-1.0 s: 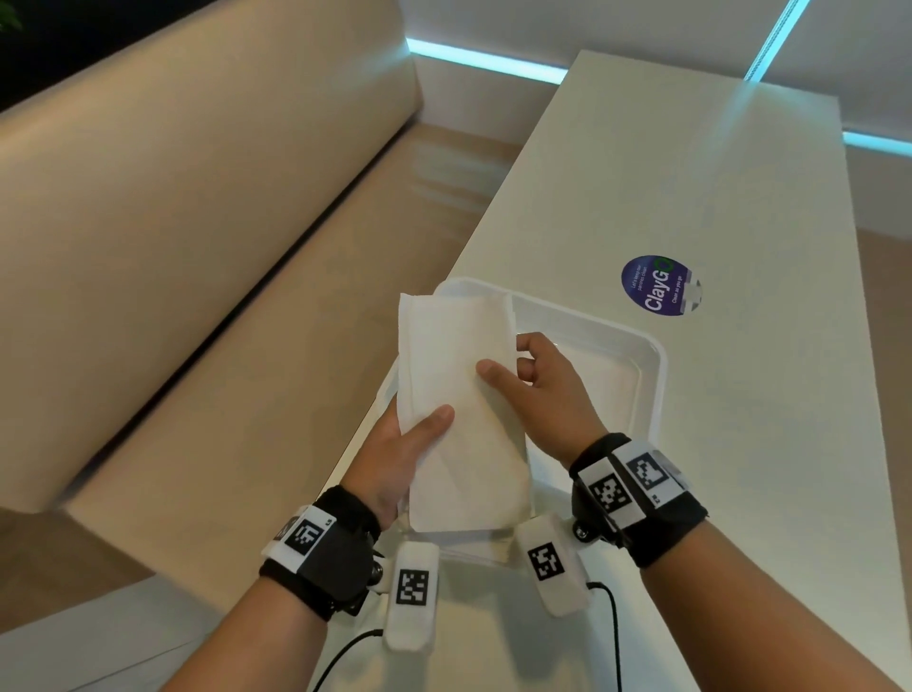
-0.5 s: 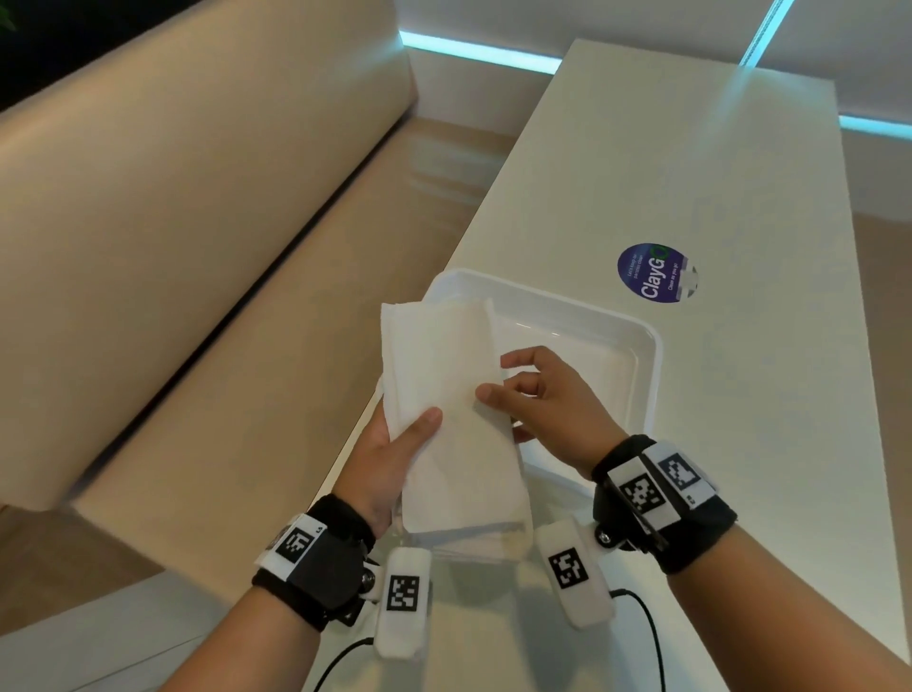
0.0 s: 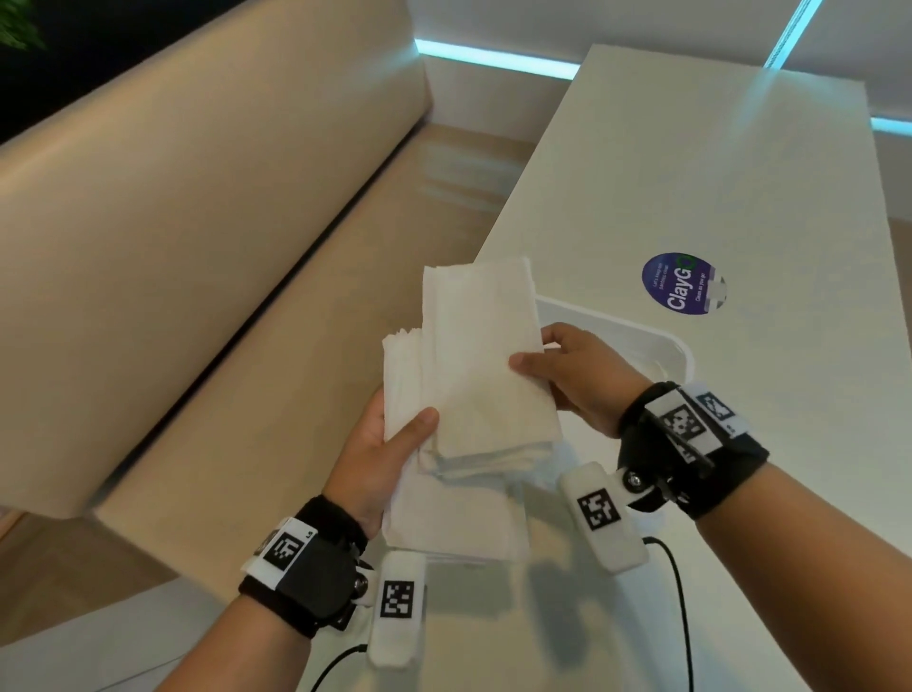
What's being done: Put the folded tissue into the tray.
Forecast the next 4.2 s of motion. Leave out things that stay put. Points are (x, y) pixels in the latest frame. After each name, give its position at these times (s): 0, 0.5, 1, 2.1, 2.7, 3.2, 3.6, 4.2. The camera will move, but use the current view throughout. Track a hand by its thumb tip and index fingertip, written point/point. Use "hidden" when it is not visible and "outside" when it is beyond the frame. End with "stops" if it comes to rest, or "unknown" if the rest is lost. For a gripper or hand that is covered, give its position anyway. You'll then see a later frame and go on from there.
stack of folded white tissues: (445, 492) (367, 430) (375, 434) (423, 419) (461, 412) (485, 409) (496, 399) (505, 402)
left hand: (431, 415)/(423, 374) (349, 402)/(344, 370) (361, 403)/(353, 372) (405, 388)/(395, 353) (441, 396)/(431, 359) (477, 388)/(461, 355) (489, 397)/(465, 365) (478, 390)/(459, 356)
right hand: (512, 359)/(517, 349) (512, 369)/(511, 368) (486, 367)/(526, 370) (499, 364)/(524, 366) (491, 377)/(501, 370) (509, 389)/(525, 373) (541, 371)/(542, 364) (537, 374)/(534, 380)

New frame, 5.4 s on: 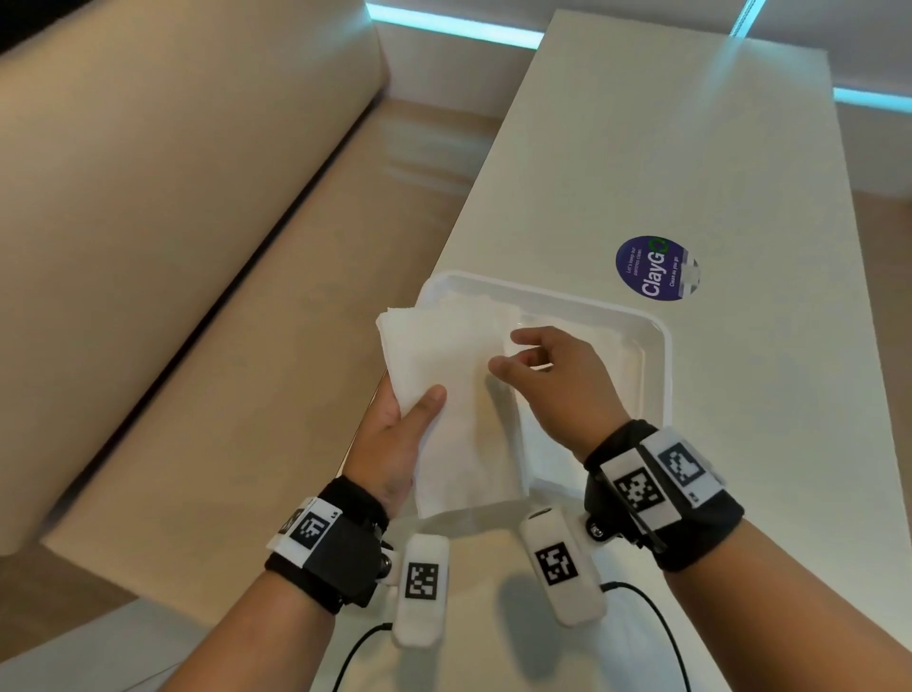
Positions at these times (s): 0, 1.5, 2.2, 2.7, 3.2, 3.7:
stack of folded white tissues: (456, 407) (479, 359) (474, 366) (481, 364) (450, 360) (450, 360)
single folded white tissue: hidden (408, 422) (385, 406) (408, 402) (568, 372) (574, 403)
left hand: (438, 389)/(436, 356) (408, 389)/(412, 363) (371, 384)/(376, 361) (403, 379)/(403, 356) (550, 350)/(558, 331) (560, 378)/(537, 364)
right hand: (493, 354)/(504, 338) (514, 322)/(513, 325) (491, 356)/(521, 349) (481, 380)/(494, 385) (641, 416)/(654, 388) (646, 463)/(655, 423)

